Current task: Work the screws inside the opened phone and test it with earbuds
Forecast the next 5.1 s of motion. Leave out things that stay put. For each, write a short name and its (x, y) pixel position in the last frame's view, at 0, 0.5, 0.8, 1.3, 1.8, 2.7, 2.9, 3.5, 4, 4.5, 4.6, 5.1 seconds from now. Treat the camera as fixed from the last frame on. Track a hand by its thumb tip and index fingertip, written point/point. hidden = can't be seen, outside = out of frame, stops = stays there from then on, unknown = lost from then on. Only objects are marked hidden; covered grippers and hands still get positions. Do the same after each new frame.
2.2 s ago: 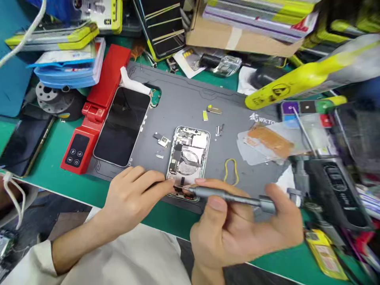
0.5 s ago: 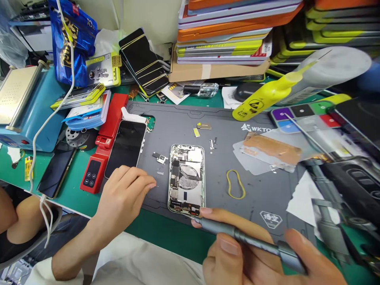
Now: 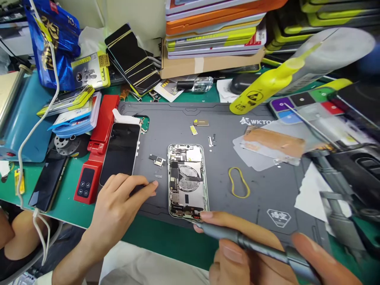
thick grey screwdriver: (256, 241) (254, 237) (251, 234) (251, 238) (254, 239) (250, 241) (254, 242) (255, 240) (225, 210) (219, 209) (219, 212) (211, 214)
left hand: (143, 189)/(156, 184) (141, 189)/(150, 186) (141, 187)/(156, 184) (140, 189)/(145, 182) (140, 189)/(151, 188) (144, 191)/(153, 187) (150, 196)/(150, 190) (144, 188)/(152, 192) (146, 188)/(150, 191) (133, 188)/(136, 190) (134, 189)/(136, 190) (137, 193)/(138, 195)

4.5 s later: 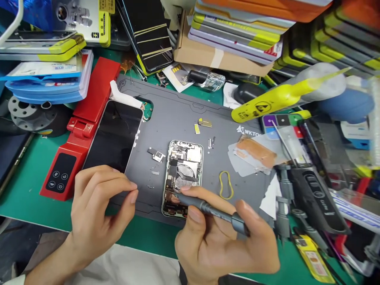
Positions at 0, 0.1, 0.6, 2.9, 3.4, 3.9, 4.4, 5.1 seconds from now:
thick grey screwdriver: (213, 211) (210, 212) (202, 217) (233, 201) stops
slim dark screwdriver with silver cap: hidden hidden hidden hidden hidden (284, 163) (370, 211) (213, 227)
left hand: (127, 186)/(133, 189) (128, 186)/(133, 188) (132, 192)/(136, 196) unknown
right hand: (186, 200)/(240, 197) (179, 197)/(218, 197) (190, 211)/(239, 216) (340, 225)/(319, 219) (337, 225)/(321, 219) (290, 170)/(279, 170) (361, 213)/(336, 201) (203, 228)/(254, 244)

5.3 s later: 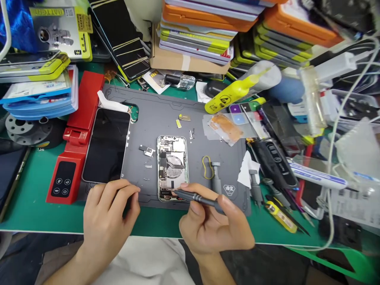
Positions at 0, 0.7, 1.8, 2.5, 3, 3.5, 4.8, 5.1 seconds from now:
slim dark screwdriver with silver cap: (199, 199) (197, 203) (191, 202) (191, 205) (193, 205) (200, 201) (217, 208) (182, 198)
left hand: (130, 190)/(136, 189) (130, 192)/(136, 194) (132, 193)/(137, 194) (134, 192)/(139, 196) (152, 195)/(155, 194) (163, 193)/(166, 187) (131, 190)/(142, 189) (132, 192)/(138, 193)
right hand: (190, 200)/(224, 200) (191, 196)/(223, 203) (174, 201)/(204, 206) (179, 207)/(189, 211) (185, 205)/(220, 214) (179, 195)/(229, 195) (194, 196)/(198, 185) (171, 186)/(167, 183)

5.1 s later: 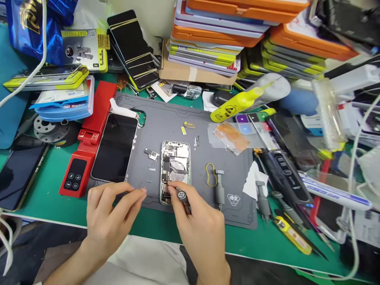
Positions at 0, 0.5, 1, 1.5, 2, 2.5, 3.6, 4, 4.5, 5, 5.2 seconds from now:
slim dark screwdriver with silver cap: (184, 201) (183, 195) (203, 206) (221, 221) (254, 226) (248, 224) (179, 206) (181, 202) (178, 204) (172, 212) (171, 217)
left hand: (136, 192)/(141, 192) (139, 193)/(146, 194) (162, 198)/(170, 193) (173, 196)/(174, 198) (145, 202)/(152, 205) (144, 205)/(150, 202) (148, 204)/(149, 198) (134, 202)/(132, 213) (136, 204)/(133, 214) (138, 202)/(128, 214) (137, 202)/(126, 215)
right hand: (173, 189)/(170, 186) (171, 186)/(169, 187) (185, 195)/(190, 186) (201, 211)/(213, 193) (226, 218)/(314, 213) (214, 211)/(282, 220) (172, 202)/(188, 210) (172, 198)/(187, 203) (172, 199)/(180, 205) (160, 204)/(173, 199) (161, 216)/(177, 203)

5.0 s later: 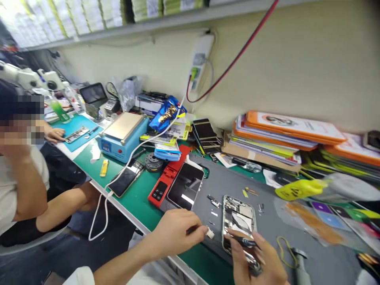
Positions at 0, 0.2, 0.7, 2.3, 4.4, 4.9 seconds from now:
slim dark screwdriver with silver cap: (248, 249) (250, 247) (245, 242) hidden hidden hidden
left hand: (206, 230)/(196, 236) (205, 230)/(193, 237) (203, 225)/(194, 234) (208, 221)/(202, 232) (241, 234)/(242, 227) (230, 244)/(248, 240)
right hand: (232, 240)/(252, 234) (238, 245)/(258, 232) (230, 242)/(247, 227) unknown

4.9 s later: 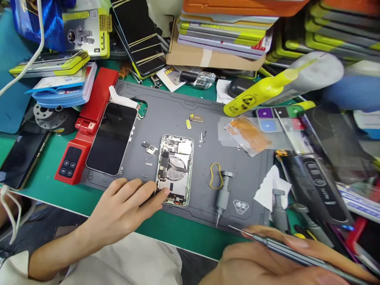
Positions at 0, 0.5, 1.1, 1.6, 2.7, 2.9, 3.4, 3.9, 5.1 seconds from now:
slim dark screwdriver with silver cap: hidden hidden (169, 200) (165, 199) hidden hidden (173, 191) (197, 204) hidden
left hand: (152, 198)/(167, 191) (153, 199)/(161, 188) (150, 205)/(157, 189) (151, 206)/(158, 190) (129, 182)/(134, 182) (120, 183)/(123, 184) (114, 191)/(117, 196) (143, 208)/(147, 190) (143, 201)/(154, 199)

